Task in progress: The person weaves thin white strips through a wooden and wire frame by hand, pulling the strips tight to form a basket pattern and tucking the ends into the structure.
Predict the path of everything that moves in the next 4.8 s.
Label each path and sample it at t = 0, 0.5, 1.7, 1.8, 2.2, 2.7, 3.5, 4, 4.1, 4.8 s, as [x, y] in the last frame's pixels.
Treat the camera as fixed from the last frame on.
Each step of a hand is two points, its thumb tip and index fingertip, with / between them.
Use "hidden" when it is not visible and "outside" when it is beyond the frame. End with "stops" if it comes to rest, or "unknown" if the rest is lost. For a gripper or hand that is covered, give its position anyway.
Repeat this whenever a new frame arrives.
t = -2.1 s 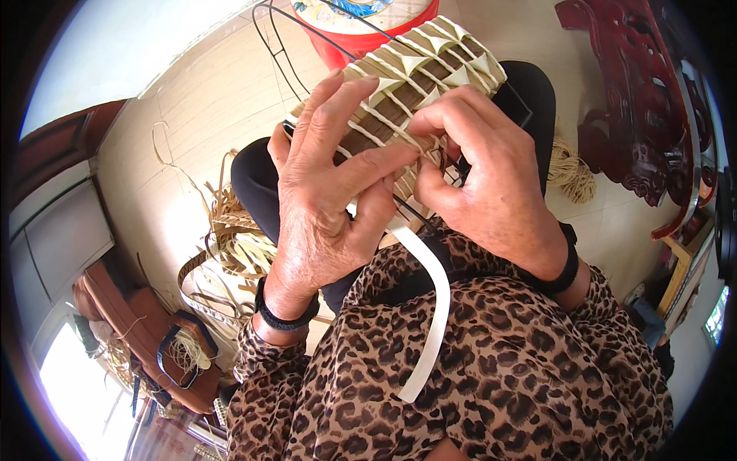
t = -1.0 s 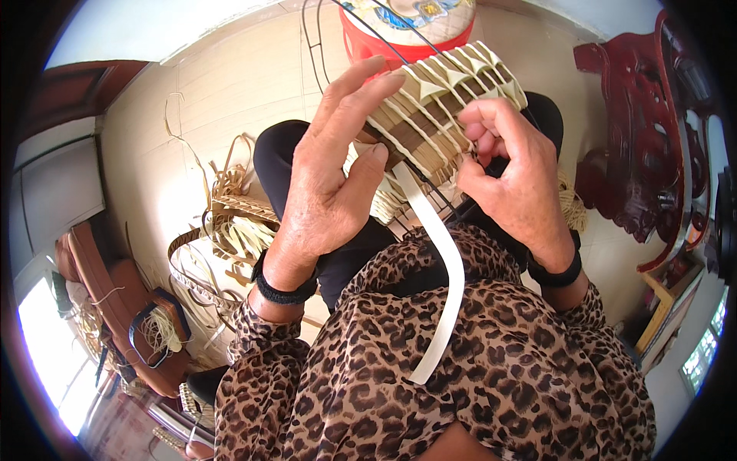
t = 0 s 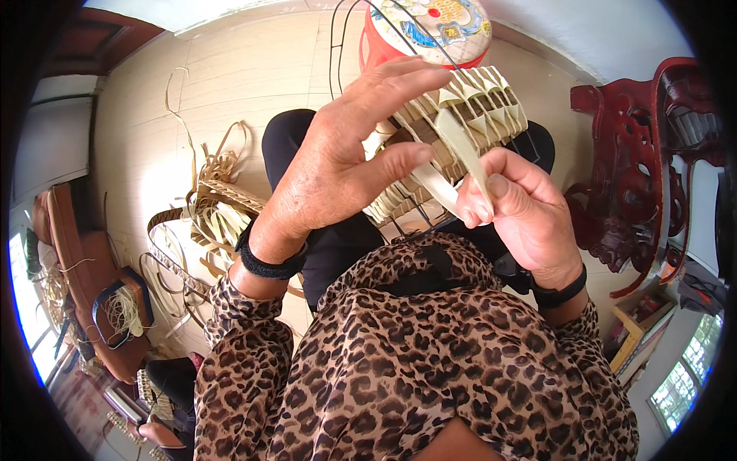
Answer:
wire-frame woven basket: [443, 129] [443, 129] [459, 128] [458, 128] [455, 122] [442, 119] [441, 113] [437, 123] [437, 123] [443, 124]
flat white weaving strip: [474, 173] [489, 181] [499, 225] [500, 232] [479, 264] [418, 237] [441, 226] [462, 225] stops
left hand: [442, 143]/[463, 84] [459, 109]/[451, 104] [418, 142]/[417, 135] [421, 151]/[418, 138] [415, 156]/[404, 127] [379, 137]/[370, 126] [402, 161]/[401, 153] [374, 99]/[369, 69] [379, 99]/[379, 73] [399, 105]/[405, 95]
right hand: [511, 167]/[480, 174] [496, 128]/[476, 129] [488, 179]/[491, 213] [489, 183]/[493, 218] [477, 197]/[502, 241] [445, 182]/[462, 219] [442, 167]/[457, 202] [463, 160]/[486, 198] [463, 156]/[479, 191] [467, 153]/[488, 172]

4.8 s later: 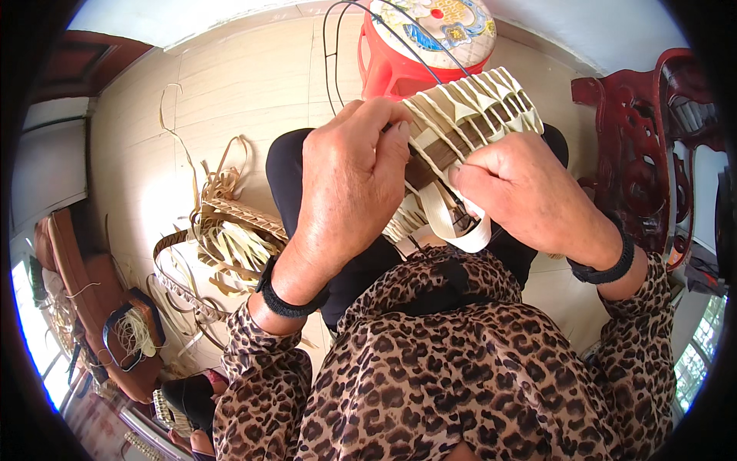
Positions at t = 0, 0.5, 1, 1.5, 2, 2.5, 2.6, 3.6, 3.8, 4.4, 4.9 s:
wire-frame woven basket: [451, 138] [455, 129] [445, 133] [440, 151] [442, 155] [447, 160] [449, 160] [447, 162] [447, 162] [450, 157] [444, 138]
flat white weaving strip: [470, 236] [463, 225] [455, 214] [417, 105] [418, 68] [403, 52] [406, 52] [439, 32] [445, 28] [414, 43] [414, 43]
left hand: [405, 120]/[409, 108] [416, 106]/[400, 104] [411, 93]/[400, 93] [395, 51]/[383, 55] [384, 49]/[383, 57] [423, 75]/[427, 79] [424, 74]/[425, 80] [437, 111]/[445, 98] [440, 108]/[448, 93] [452, 167]/[401, 93] [446, 147]/[392, 79]
right hand: [476, 166]/[498, 183] [470, 147]/[498, 167] [465, 142]/[494, 149] [466, 113]/[492, 128] [426, 89]/[433, 84] [409, 61]/[411, 67] [408, 62]/[412, 67] [434, 56]/[426, 57] [438, 51]/[431, 51] [488, 131]/[450, 79] [469, 117]/[431, 62]

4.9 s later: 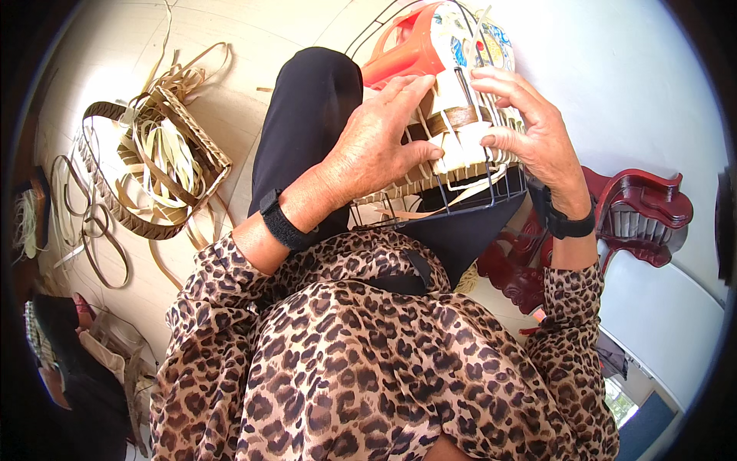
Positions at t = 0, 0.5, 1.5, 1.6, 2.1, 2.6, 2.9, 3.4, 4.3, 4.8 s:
wire-frame woven basket: [451, 136] [450, 134] [473, 151] [474, 152] [467, 157] [438, 146] [430, 140] [445, 140] [449, 158] [453, 159]
flat white weaving strip: [479, 55] [479, 55] [479, 55] [479, 55] [494, 68] [452, 48] [449, 48] [459, 55] [465, 99] [462, 102]
left hand: [443, 143]/[441, 67] [444, 147]/[447, 85] [466, 139]/[466, 108] [466, 143]/[466, 111] [450, 150]/[453, 123] [447, 94]/[415, 57] [458, 60]/[449, 63] [453, 59]/[447, 50] [484, 81]/[470, 78] [478, 83]/[464, 79]
right hand: [485, 133]/[482, 77] [489, 121]/[485, 93] [503, 121]/[502, 109] [507, 96]/[498, 81] [469, 74]/[454, 59] [493, 88]/[486, 71] [491, 108]/[489, 89] [529, 99]/[595, 67] [477, 121]/[469, 128] [497, 101]/[485, 109]

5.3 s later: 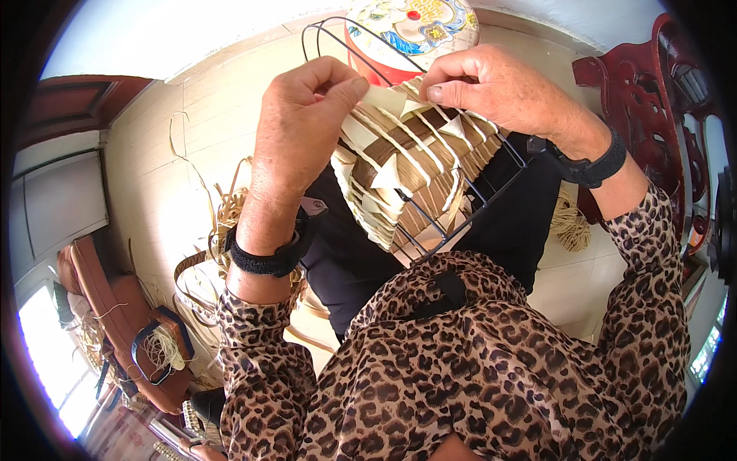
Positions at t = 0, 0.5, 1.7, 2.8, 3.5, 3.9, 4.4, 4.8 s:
wire-frame woven basket: [420, 156] [412, 154] [422, 166] [417, 173] [411, 176] [411, 178] [414, 174] [412, 171]
flat white weaving strip: [386, 99] [329, 78] [367, 103] [377, 126] [368, 132] [375, 138] [378, 141] [371, 133]
left hand: [367, 72]/[364, 81] [292, 45]/[306, 35] [342, 87]/[339, 90] [354, 90]/[349, 89] [354, 105]/[343, 105] [371, 112]/[358, 110] [380, 115]/[376, 103] [364, 110]/[364, 106]
right hand: [435, 85]/[434, 85] [442, 87]/[439, 91] [402, 117]/[415, 105] [398, 106]/[421, 111] [383, 141]/[400, 154] [392, 144]/[398, 154] [394, 145]/[404, 147] [382, 140]/[391, 144]

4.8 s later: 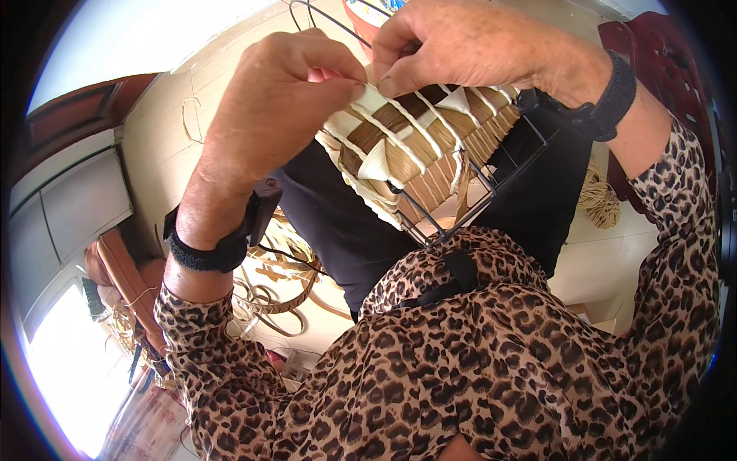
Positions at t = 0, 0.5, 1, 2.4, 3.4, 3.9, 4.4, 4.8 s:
wire-frame woven basket: [420, 141] [421, 136] [414, 123] [421, 119] [438, 105] [432, 109] [423, 89] [412, 152]
flat white weaving strip: [368, 101] [390, 116] [406, 128] [420, 136] [443, 136] [359, 212] stops
left hand: [361, 76]/[361, 72] [356, 79]/[356, 64] [378, 74]/[372, 70] [383, 75]/[391, 76] [380, 70]/[390, 60] [340, 45]/[356, 42] [324, 57]/[343, 50] [328, 122]/[337, 105]
right hand: [382, 108]/[395, 111] [416, 98]/[407, 89] [451, 133]/[438, 112] [465, 130]/[445, 115] [505, 149]/[481, 123] [542, 49]/[530, 26] [537, 41]/[530, 29] [528, 154]/[527, 102]

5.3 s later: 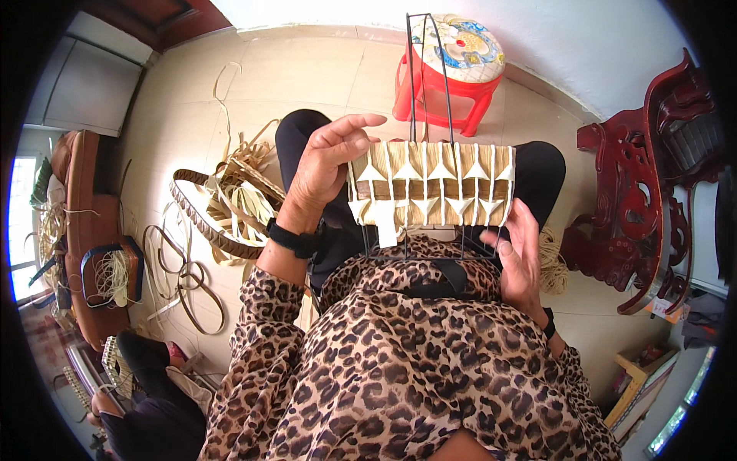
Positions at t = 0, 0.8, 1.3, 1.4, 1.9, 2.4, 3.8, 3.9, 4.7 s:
wire-frame woven basket: [431, 190] [429, 158] [431, 152] [427, 149] [429, 145] [425, 150] [459, 143] [462, 141] [456, 148]
flat white weaving strip: [386, 222] [386, 222] [386, 222] [386, 222] [364, 206] [357, 195] [446, 200] [453, 198] [427, 210]
left hand: [372, 131]/[387, 109] [355, 103]/[365, 85] [383, 171]/[333, 94] [373, 182]/[336, 100] [370, 202]/[378, 180] [376, 189]/[372, 179] [431, 183]/[417, 150] [437, 182]/[422, 150] [398, 189]/[417, 167]
right hand: [512, 234]/[521, 188] [529, 196]/[528, 162] [627, 148]/[608, 101] [637, 152]/[619, 98] [614, 160]/[606, 104] [474, 192]/[473, 155] [492, 192]/[464, 177] [495, 190]/[467, 174] [477, 198]/[459, 179]

